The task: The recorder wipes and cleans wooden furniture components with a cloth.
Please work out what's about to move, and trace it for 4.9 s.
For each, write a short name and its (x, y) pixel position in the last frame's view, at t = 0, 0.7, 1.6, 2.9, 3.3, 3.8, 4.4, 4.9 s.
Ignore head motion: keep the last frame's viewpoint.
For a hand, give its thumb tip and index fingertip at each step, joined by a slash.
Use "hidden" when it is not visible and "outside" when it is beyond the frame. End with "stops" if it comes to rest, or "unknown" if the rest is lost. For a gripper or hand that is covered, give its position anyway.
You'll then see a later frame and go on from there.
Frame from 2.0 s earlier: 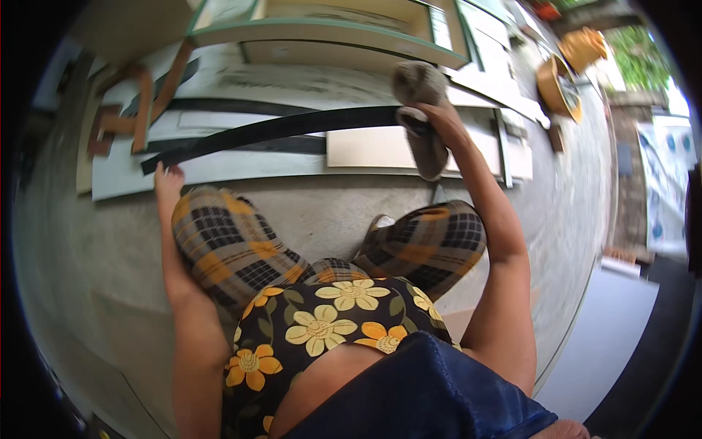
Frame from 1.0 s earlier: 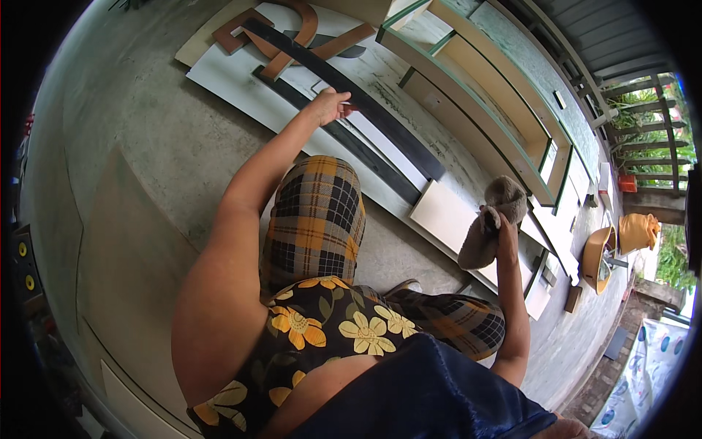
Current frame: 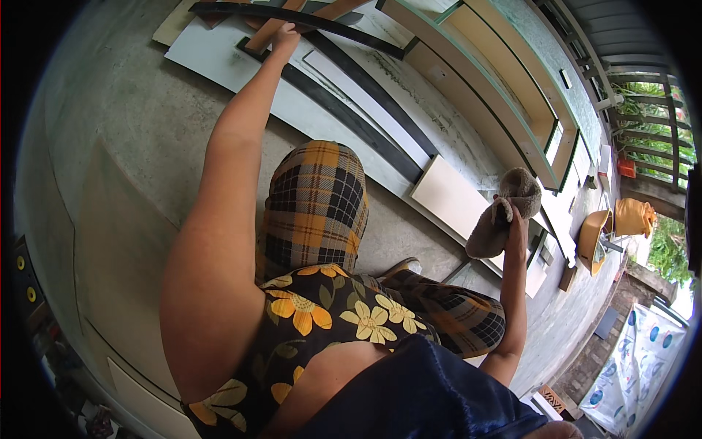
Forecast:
grey-brown cloth: (506, 211) (525, 220) (490, 251) (488, 242) (490, 241) (489, 246) (513, 198) (510, 92)
black trim strip: (302, 19) (332, 26) stops
white trim strip: (367, 106) (380, 120) (361, 119) (325, 90) (326, 82) (310, 82) (300, 36) (473, 49)
left hand: (298, 35)/(292, 26) (361, 122)/(377, 102) (350, 122)/(362, 108) (281, 70)/(298, 54) (281, 61)/(299, 44) (246, 51)/(262, 32) (267, 45)/(281, 16) (476, 76)/(500, 86)
right hand: (509, 202)/(505, 197) (530, 213)/(527, 207) (498, 241)/(489, 238) (495, 232)/(486, 232) (497, 232)/(488, 230) (497, 235)/(489, 234) (518, 196)/(507, 188) (490, 122)/(491, 92)

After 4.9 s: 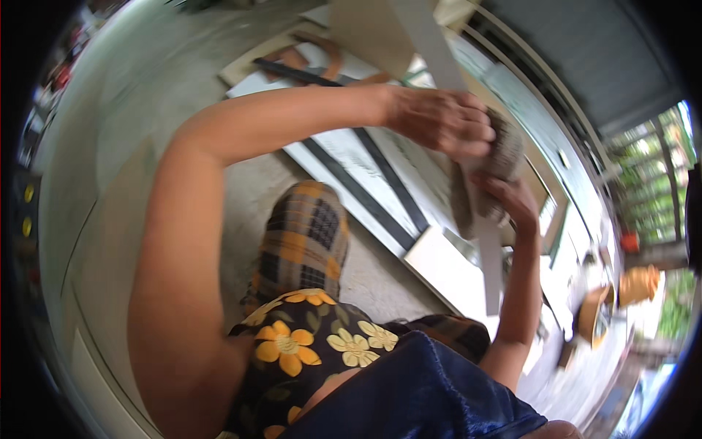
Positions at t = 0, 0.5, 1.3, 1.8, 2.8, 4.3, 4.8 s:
grey-brown cloth: (494, 159) (526, 142) (491, 275) (536, 183) (529, 175) (438, 218) (455, 244)
white trim strip: (466, 126) (492, 150) (441, 71) (543, 141) (517, 148) (377, 123) (375, 102)
left hand: (462, 142)/(478, 147) (524, 73)/(509, 70) outside (433, 35)/(448, 37) (541, 63)/(530, 58) (387, 146)/(391, 147) (373, 107)/(374, 107)
right hand: (474, 182)/(480, 163) (498, 154)/(506, 138) (479, 271)/(485, 268) (579, 193)/(561, 164) (501, 184)/(508, 182) (428, 216)/(429, 208) (450, 244)/(450, 239)

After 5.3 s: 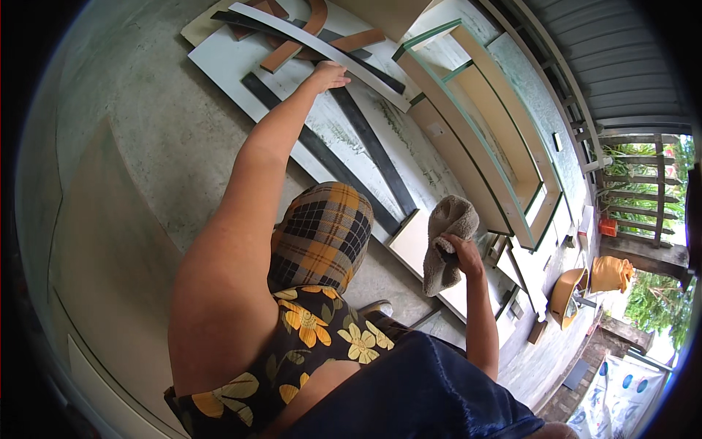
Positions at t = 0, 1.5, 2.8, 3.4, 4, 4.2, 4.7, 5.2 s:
grey-brown cloth: (448, 239) (454, 247) (556, 220) (564, 291) (589, 185) (581, 159) (557, 157) (473, 147)
black trim strip with white back: (324, 154) (345, 164) (546, 226) (512, 218) (541, 190) (539, 184) (568, 142) (551, 138)
left hand: (344, 67)/(344, 69) (273, 135)/(279, 117) (529, 219)/(548, 200) (474, 203)/(497, 187) (510, 191)/(516, 163) (506, 182)/(511, 156) (607, 150)/(597, 111) (568, 124)/(555, 120)
right hand: (443, 241)/(440, 235) (445, 244)/(450, 238) (570, 215)/(565, 200) (573, 303)/(576, 296) (603, 196)/(600, 177) (582, 159)/(591, 151) (537, 145)/(540, 127) (450, 148)/(461, 129)

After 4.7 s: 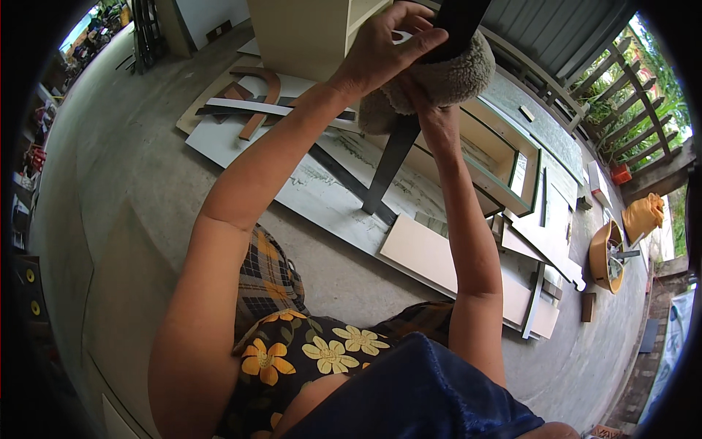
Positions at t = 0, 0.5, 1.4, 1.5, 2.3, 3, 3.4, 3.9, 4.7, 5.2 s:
grey-brown cloth: (439, 79) (392, 129) (449, 172) (449, 163) (419, 106) (433, 166) (400, 166) (379, 190) (460, 200) (464, 211)
black trim strip with white back: (439, 60) (390, 61) (307, 91) (309, 92) (396, 108) (332, 100) (296, 101) (278, 121) (288, 114) (288, 114)
black trim strip: (335, 168) (335, 168) (335, 168) (335, 168) (335, 168) (335, 168) (335, 168) (335, 168) (332, 176) (329, 181)
left hand: (439, 25)/(425, 11) (418, 43)/(419, 52) (158, 2)/(180, 9) outside/(192, 4) (400, 9)/(418, 24) (189, 16)/(206, 12) (291, 80)/(310, 89) (326, 142)/(324, 143) (323, 179)/(332, 162) (318, 181)/(327, 169)
right hand: (404, 79)/(409, 67) (367, 138)/(378, 121) (444, 181)/(445, 171) (444, 170)/(444, 161) (402, 109)/(399, 99) (425, 176)/(425, 154) (402, 163)/(400, 155) (378, 178)/(376, 173) (462, 187)/(462, 185) (461, 200)/(463, 198)

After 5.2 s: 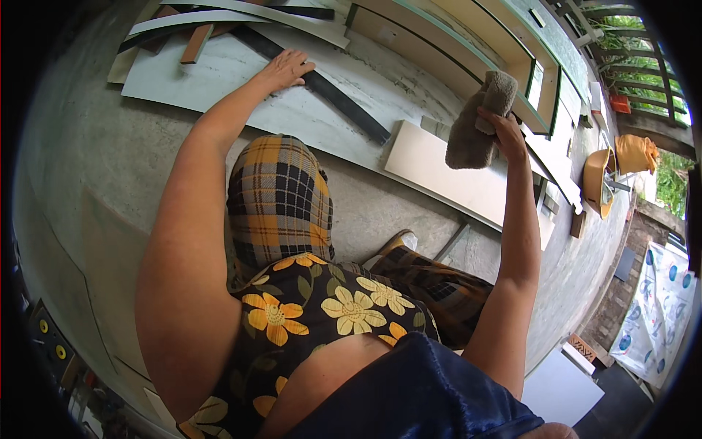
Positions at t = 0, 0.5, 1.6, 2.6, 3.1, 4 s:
grey-brown cloth: (482, 121) (445, 107) (478, 95) (470, 16) (382, 78) (518, 18)
black trim strip: (313, 79) (324, 97) (382, 3) (411, 23) outside outside
left hand: (300, 81)/(310, 66) (307, 106)/(321, 89) (349, 20)/(356, 3) outside unknown
right hand: (480, 109)/(479, 104) (444, 105)/(443, 99) (480, 91)/(478, 80) (436, 33)/(429, 12) (375, 92)/(378, 68) (573, 46)/(560, 25)

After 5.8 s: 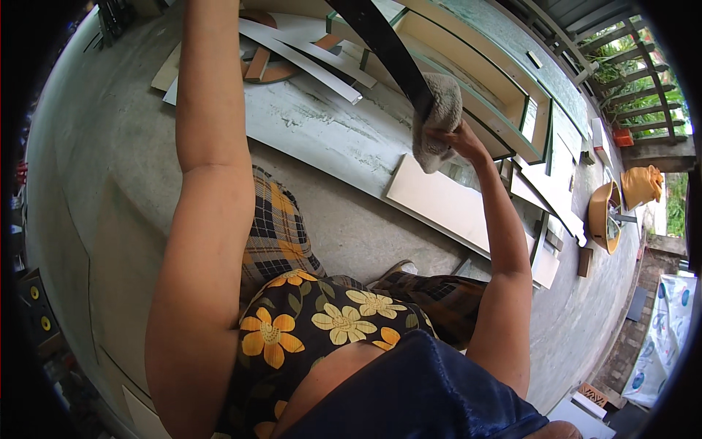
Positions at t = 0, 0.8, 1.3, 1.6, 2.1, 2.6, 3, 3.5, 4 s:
grey-brown cloth: (438, 121) (446, 135) (404, 111) (397, 115) (419, 131) (386, 129) (424, 147) (534, 245) (479, 323)
black trim strip: (373, 27) (351, 45) (322, 40) (322, 46) (337, 54) (332, 51) (328, 55) (337, 56) (337, 56)
right hand: (428, 133)/(430, 121) (447, 124)/(443, 122) (405, 92)/(401, 93) (396, 94)/(394, 98) (417, 105)/(415, 113) (376, 103)/(389, 117) (412, 125)/(420, 131) (545, 232)/(537, 229) (492, 318)/(488, 318)

